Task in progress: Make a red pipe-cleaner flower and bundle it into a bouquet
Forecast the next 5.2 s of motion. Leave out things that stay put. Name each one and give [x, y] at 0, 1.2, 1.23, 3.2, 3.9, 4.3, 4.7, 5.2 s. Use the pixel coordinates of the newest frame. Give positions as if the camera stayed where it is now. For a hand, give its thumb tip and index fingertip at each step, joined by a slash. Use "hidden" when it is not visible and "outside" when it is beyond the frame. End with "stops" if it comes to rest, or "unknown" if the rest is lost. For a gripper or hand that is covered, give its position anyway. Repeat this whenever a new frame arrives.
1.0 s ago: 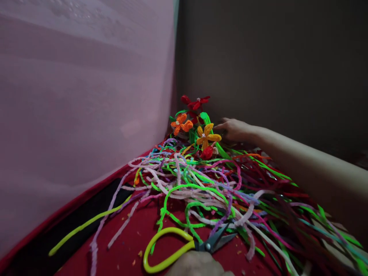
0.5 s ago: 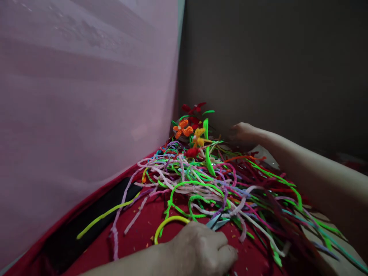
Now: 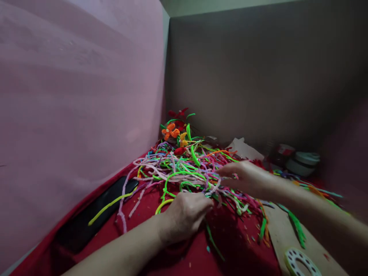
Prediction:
left hand: [208, 210]/[213, 211] [211, 129]/[208, 128] [211, 129]/[209, 129] [200, 132]/[203, 126] [191, 141]/[191, 138] [196, 143]/[196, 139] [187, 138]/[184, 139] [190, 127]/[187, 130]
right hand: [222, 182]/[215, 179] [222, 248]/[225, 261] [224, 249]/[225, 263] [208, 263]/[211, 264] [226, 271]/outside [207, 263]/[208, 265] [213, 268]/[216, 271] [220, 275]/outside

